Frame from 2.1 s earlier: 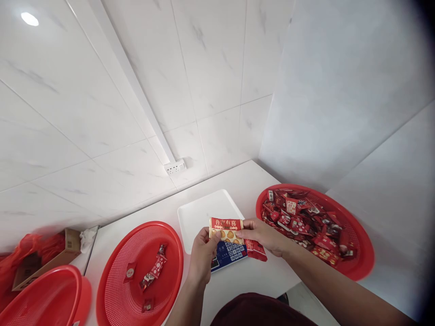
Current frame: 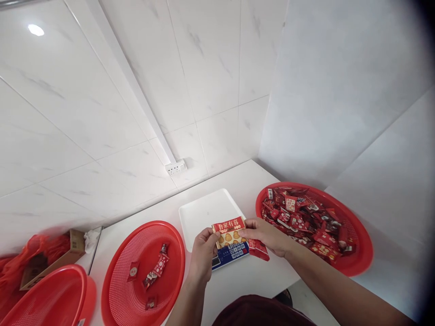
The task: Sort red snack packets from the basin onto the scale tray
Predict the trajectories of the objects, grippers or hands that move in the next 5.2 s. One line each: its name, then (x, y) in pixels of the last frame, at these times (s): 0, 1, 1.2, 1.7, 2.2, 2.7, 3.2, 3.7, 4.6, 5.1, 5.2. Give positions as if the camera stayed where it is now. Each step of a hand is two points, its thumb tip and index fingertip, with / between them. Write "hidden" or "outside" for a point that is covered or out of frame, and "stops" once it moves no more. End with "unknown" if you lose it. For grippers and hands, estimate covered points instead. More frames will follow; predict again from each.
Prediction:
red and yellow biscuit packet: (229, 232) (224, 233) (225, 231) (227, 226) (227, 226) (227, 226) (204, 210) stops
tiny red candy packet: hidden hidden hidden (206, 261) (205, 260) (203, 258) (202, 257) (221, 241) (208, 227) stops
plain red snack packet: (258, 249) (248, 246) (248, 246) (247, 242) (248, 243) (248, 243) (245, 240) (238, 262) (229, 244) (227, 239) (229, 240)
left hand: (220, 230)/(217, 239) (215, 228)/(221, 233) (211, 226)/(217, 235) (207, 236)/(211, 239) (214, 235)/(217, 244) (214, 235)/(217, 243) (202, 230)/(202, 233) (219, 240)/(215, 234) (212, 234)/(212, 233) (221, 238)/(224, 238) (223, 238)/(226, 238)
right hand: (238, 232)/(233, 233) (227, 233)/(224, 233) (228, 231)/(224, 230) (229, 229)/(227, 227) (230, 229)/(226, 227) (230, 229)/(229, 228) (233, 224)/(234, 227) (220, 245)/(227, 252) (229, 235)/(228, 232) (227, 233)/(229, 236) (227, 233)/(230, 238)

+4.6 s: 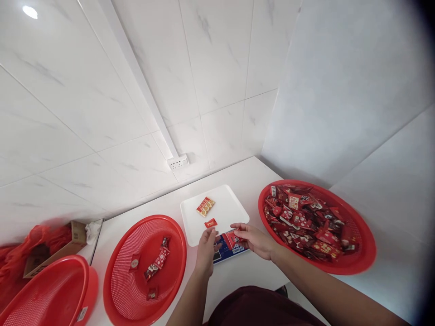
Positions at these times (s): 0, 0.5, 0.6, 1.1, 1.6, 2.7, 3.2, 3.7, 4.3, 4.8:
plain red snack packet: (231, 239) (229, 235) (231, 236) (218, 216) stops
red packet with white ends: hidden hidden hidden hidden hidden (288, 211) (260, 228) (255, 227) (244, 249) (244, 244)
left hand: (215, 229)/(215, 228) (225, 233)/(227, 233) (227, 234)/(229, 234) (219, 223)/(211, 218) (221, 237)/(217, 232) (239, 235)/(238, 233) (252, 219)/(258, 225) (242, 219)/(250, 224) (239, 244)/(235, 239) (241, 239)/(239, 232)
right hand: (232, 231)/(232, 228) (230, 228)/(233, 232) (231, 229)/(233, 233) (282, 226)/(277, 222) unknown

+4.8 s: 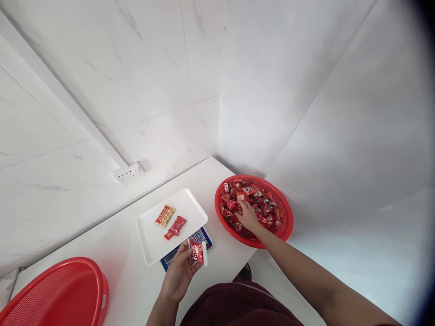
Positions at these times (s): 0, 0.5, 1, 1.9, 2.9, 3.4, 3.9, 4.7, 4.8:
red packet with white ends: (197, 251) (190, 254) (190, 258) (190, 283) (181, 284) (173, 282) (172, 281) (157, 268) (160, 269)
red packet with white dots: hidden (238, 205) (208, 221) (200, 247) (192, 243) (190, 242) (190, 241) (158, 242) (156, 239)
left hand: (193, 247)/(193, 239) (185, 240)/(189, 239) (192, 231)/(199, 238) (193, 249)/(199, 256) (183, 249)/(190, 252) (177, 245)/(184, 251) (177, 245)/(181, 253) (155, 247)/(160, 254) (159, 245)/(165, 253)
right hand: (234, 213)/(233, 203) (234, 207)/(237, 211) (209, 231)/(203, 227) (195, 243)/(195, 242) (190, 232)/(196, 244) (188, 229)/(196, 242) (188, 229)/(194, 242) (209, 233)/(209, 239) (215, 229)/(214, 233)

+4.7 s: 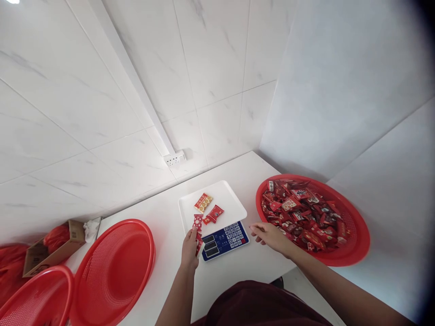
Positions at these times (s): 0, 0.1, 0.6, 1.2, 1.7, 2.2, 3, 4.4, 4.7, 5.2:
red packet with white ends: (199, 244) (202, 246) (222, 259) (232, 259) (234, 256) (236, 259) (236, 269) (217, 267) (217, 278) (220, 273)
red packet with round motifs: hidden hidden hidden hidden hidden (247, 231) (245, 238) (231, 214) stops
dark red snack packet: hidden hidden hidden hidden hidden (263, 234) (267, 249) (260, 261) (266, 264) (256, 263)
left hand: (198, 226)/(201, 234) (202, 226)/(206, 234) (223, 238)/(226, 242) (233, 238)/(234, 241) (235, 236)/(234, 238) (236, 223)/(251, 242) (242, 235)/(248, 242) (211, 245)/(216, 249) (212, 265)/(213, 262) (217, 260)/(214, 259)
right hand: (252, 227)/(250, 233) (258, 225)/(255, 229) (284, 224)/(286, 214) (291, 224)/(287, 223) (298, 216)/(294, 215) (257, 226)/(255, 230) (251, 232)/(254, 242) (249, 256)/(243, 246) (247, 253)/(246, 248) (232, 248)/(229, 238)

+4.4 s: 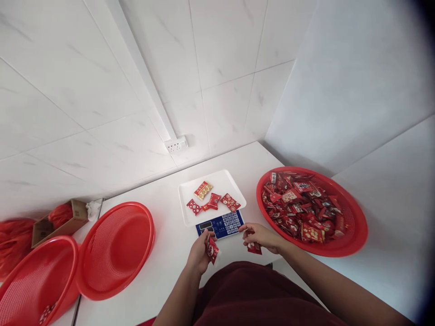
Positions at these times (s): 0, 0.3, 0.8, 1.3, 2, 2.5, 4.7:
tiny red candy packet: (205, 207) (205, 207) (205, 207) (200, 206) (192, 204) hidden hidden
red packet with white ends: (213, 250) (212, 259) (215, 255) (244, 231) (273, 219) (273, 219) (302, 211)
dark red snack packet: (254, 247) (260, 250) (251, 248) (250, 247) (276, 232) (275, 231) hidden
left hand: (209, 230)/(213, 234) (208, 247)/(210, 245) (213, 244)/(211, 242) (214, 214)/(213, 209) (190, 206)/(190, 205) (201, 200)/(189, 190) (166, 223)/(149, 215)
right hand: (244, 242)/(239, 233) (243, 239)/(242, 235) (229, 234)/(226, 224) (238, 228)/(236, 226) (266, 213)/(264, 212) (266, 213)/(263, 212) (294, 206)/(296, 206)

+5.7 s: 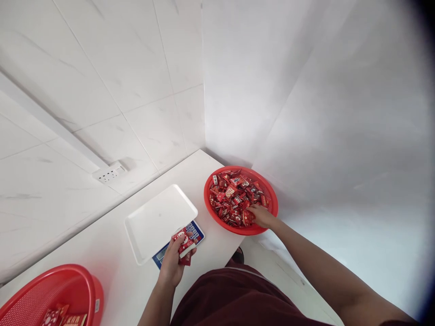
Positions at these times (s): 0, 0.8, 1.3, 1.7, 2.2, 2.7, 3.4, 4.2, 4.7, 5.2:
red packet with white ends: (184, 243) (167, 236) (156, 248) (160, 253) (165, 255) (169, 255) (176, 256) (176, 258) hidden hidden
dark red snack packet: (185, 259) (174, 262) (156, 270) (159, 270) (164, 271) (173, 270) (173, 270) (171, 270) (174, 267) (177, 268)
red packet with gold lettering: (248, 216) (187, 228) (168, 236) (171, 237) (173, 238) (179, 239) (180, 240) (177, 242) (180, 240) (177, 234)
left hand: (186, 233)/(185, 229) (177, 231)/(180, 230) (155, 234)/(159, 242) (158, 234)/(162, 241) (163, 235)/(166, 241) (175, 234)/(183, 236) (174, 230)/(179, 240) (174, 233)/(183, 236) (179, 235)/(186, 238) (175, 234)/(184, 234)
right hand: (252, 220)/(245, 211) (189, 233)/(185, 226) (179, 230)/(187, 233) (180, 227)/(188, 232) (181, 227)/(185, 231) (175, 238)/(182, 238) (174, 233)/(183, 239) (180, 243)/(181, 243) (183, 238)/(184, 241) (187, 236)/(175, 229)

